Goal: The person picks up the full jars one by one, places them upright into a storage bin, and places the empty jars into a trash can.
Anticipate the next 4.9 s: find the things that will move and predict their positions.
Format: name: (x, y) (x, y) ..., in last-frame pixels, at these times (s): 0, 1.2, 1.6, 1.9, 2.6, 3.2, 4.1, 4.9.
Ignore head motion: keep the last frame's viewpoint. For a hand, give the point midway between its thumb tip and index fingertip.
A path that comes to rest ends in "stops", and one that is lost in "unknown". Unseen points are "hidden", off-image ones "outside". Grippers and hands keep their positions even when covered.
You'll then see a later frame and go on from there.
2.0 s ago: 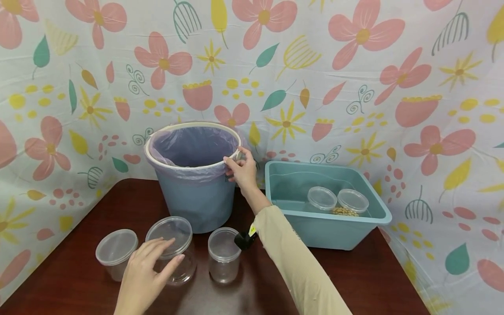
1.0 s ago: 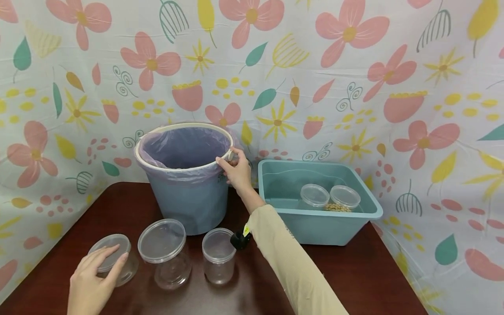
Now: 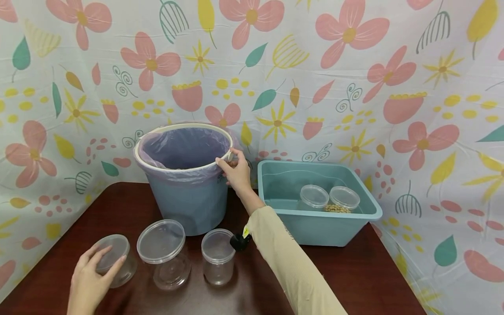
short wide clear lidded jar: (114, 261) (114, 261) (115, 259) (116, 258) (113, 242) (108, 226) (102, 201) (92, 153)
left hand: (125, 252) (119, 255) (122, 252) (123, 251) (117, 236) (110, 217) (104, 188) (88, 144)

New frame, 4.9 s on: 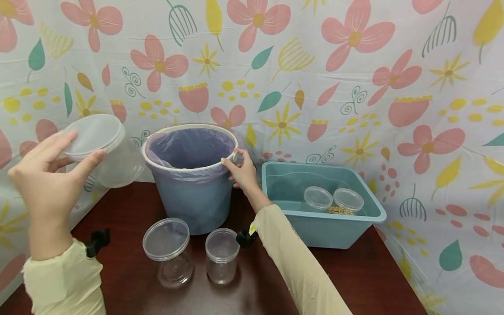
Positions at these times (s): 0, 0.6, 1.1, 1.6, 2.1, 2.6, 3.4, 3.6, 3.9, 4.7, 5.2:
short wide clear lidded jar: (106, 151) (128, 130) (143, 135) (161, 137) (167, 154) hidden hidden hidden hidden hidden hidden
left hand: (100, 142) (125, 121) (143, 127) (162, 130) (171, 148) (173, 155) (168, 167) (166, 171) (167, 185) (177, 218) (182, 227)

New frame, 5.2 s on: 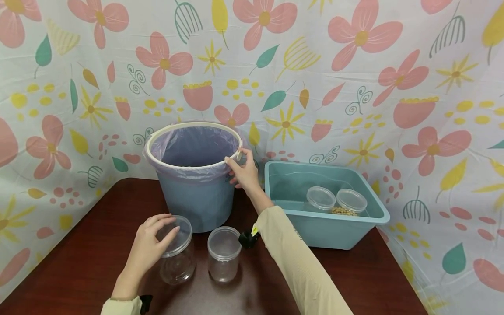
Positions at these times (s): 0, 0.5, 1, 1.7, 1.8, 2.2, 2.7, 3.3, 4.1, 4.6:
large clear lidded jar: (173, 249) (173, 249) (173, 249) (174, 249) (172, 249) (170, 238) (164, 225) (160, 199) (156, 158) (160, 127)
left hand: (186, 225) (184, 232) (184, 234) (185, 238) (185, 237) (180, 226) (177, 213) (168, 188) (157, 134) (157, 106)

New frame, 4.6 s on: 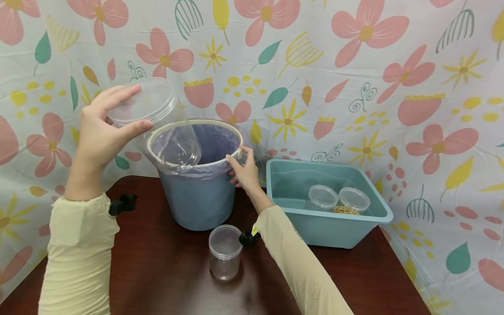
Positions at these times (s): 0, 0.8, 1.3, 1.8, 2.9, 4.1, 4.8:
large clear lidded jar: (159, 125) (179, 128) (183, 144) (184, 154) (180, 159) stops
left hand: (156, 104) (183, 116) (191, 136) (192, 150) (192, 159) (194, 182) (217, 211)

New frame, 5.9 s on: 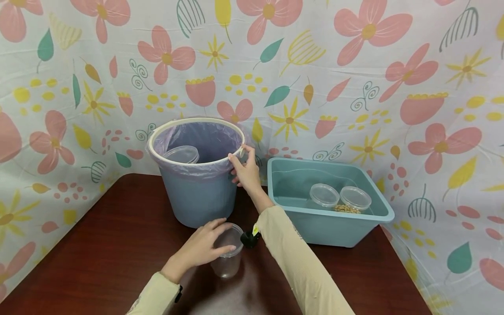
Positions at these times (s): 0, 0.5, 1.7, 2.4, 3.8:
small narrow clear lidded jar: (227, 250) (227, 251) (208, 220) (195, 189) (186, 136)
left hand: (243, 236) (245, 243) (224, 212) (210, 178) (198, 130)

